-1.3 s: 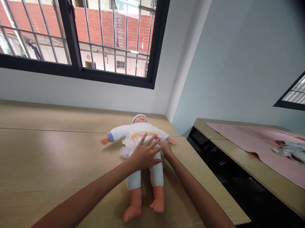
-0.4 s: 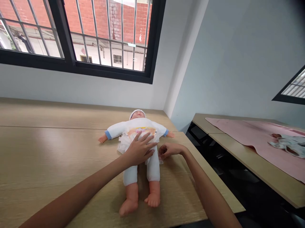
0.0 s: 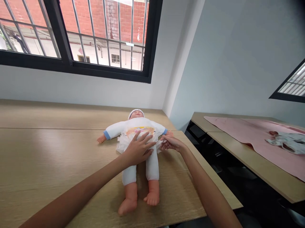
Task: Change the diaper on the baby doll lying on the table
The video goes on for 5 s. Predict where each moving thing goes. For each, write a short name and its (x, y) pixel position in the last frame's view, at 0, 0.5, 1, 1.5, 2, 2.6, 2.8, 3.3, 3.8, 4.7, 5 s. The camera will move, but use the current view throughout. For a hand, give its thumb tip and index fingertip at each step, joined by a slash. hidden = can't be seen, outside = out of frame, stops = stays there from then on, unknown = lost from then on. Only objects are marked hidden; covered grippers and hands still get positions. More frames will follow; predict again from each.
left hand: (152, 150)/(158, 144) (152, 150)/(158, 146) (152, 150)/(157, 146) (152, 151)/(159, 146) (163, 152)/(158, 146) (162, 152)/(160, 147) (162, 153)/(161, 146) (164, 156)/(160, 153) (165, 159)/(160, 153) stops
right hand: (161, 140)/(160, 143) (156, 139)/(155, 139) (162, 140)/(163, 136) (159, 144)/(159, 144) (160, 140)/(160, 137) (158, 145)/(156, 140) (157, 142)/(158, 141) (156, 138)/(157, 138) (160, 152)/(157, 144) (161, 153)/(159, 145) (163, 152)/(160, 143)

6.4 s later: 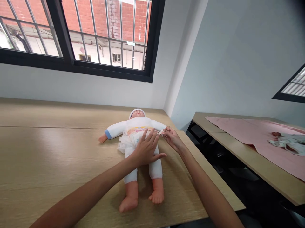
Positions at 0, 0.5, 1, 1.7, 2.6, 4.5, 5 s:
left hand: (167, 156)/(161, 135) (166, 147)/(156, 138) (160, 146)/(155, 136) (158, 144)/(155, 143) (159, 145)/(155, 137) (124, 144)/(127, 140) (127, 141)/(125, 138)
right hand: (163, 133)/(168, 131) (161, 133)/(168, 131) (157, 131)/(163, 129) (150, 132)/(151, 128) (155, 117)/(154, 117) (145, 126)/(146, 127) (131, 146)/(128, 142)

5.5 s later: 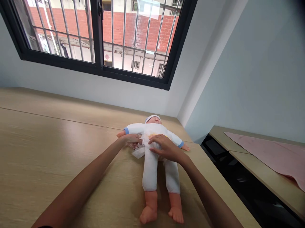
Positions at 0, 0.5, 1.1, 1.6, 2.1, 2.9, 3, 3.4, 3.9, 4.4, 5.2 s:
left hand: (146, 144)/(140, 144) (145, 142)/(139, 141) (139, 138)/(140, 135) (132, 146)/(135, 139) (142, 134)/(143, 131) (160, 134)/(157, 134) (159, 134)/(157, 134) (161, 139)/(160, 137) (160, 140)/(162, 135) (156, 135)/(156, 136) (160, 138)/(158, 137)
right hand: (151, 149)/(149, 145) (145, 153)/(145, 152) (144, 141)/(143, 138) (142, 142)/(142, 139) (153, 139)/(151, 131) (158, 143)/(156, 137) (158, 143)/(156, 137) (164, 140)/(161, 134) (164, 138)/(162, 137) (171, 137)/(167, 137) (166, 139)/(164, 139)

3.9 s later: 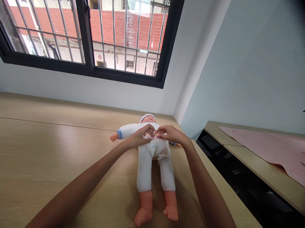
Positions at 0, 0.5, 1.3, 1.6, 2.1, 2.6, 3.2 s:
left hand: (153, 139)/(155, 134) (149, 135)/(149, 135) (153, 137)/(151, 137) (150, 136)/(152, 134) (145, 140)/(142, 138) stops
right hand: (158, 137)/(156, 136) (164, 136)/(160, 136) (160, 137)/(158, 138) (158, 135)/(158, 135) (150, 133)/(155, 136) (152, 134)/(156, 137) (153, 134)/(154, 136)

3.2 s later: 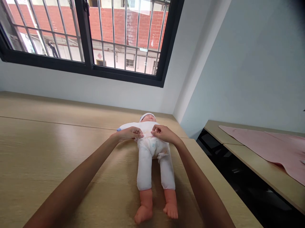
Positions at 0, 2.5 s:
left hand: (145, 136)/(141, 139) (137, 134)/(131, 138)
right hand: (153, 133)/(154, 135) (161, 131)/(165, 139)

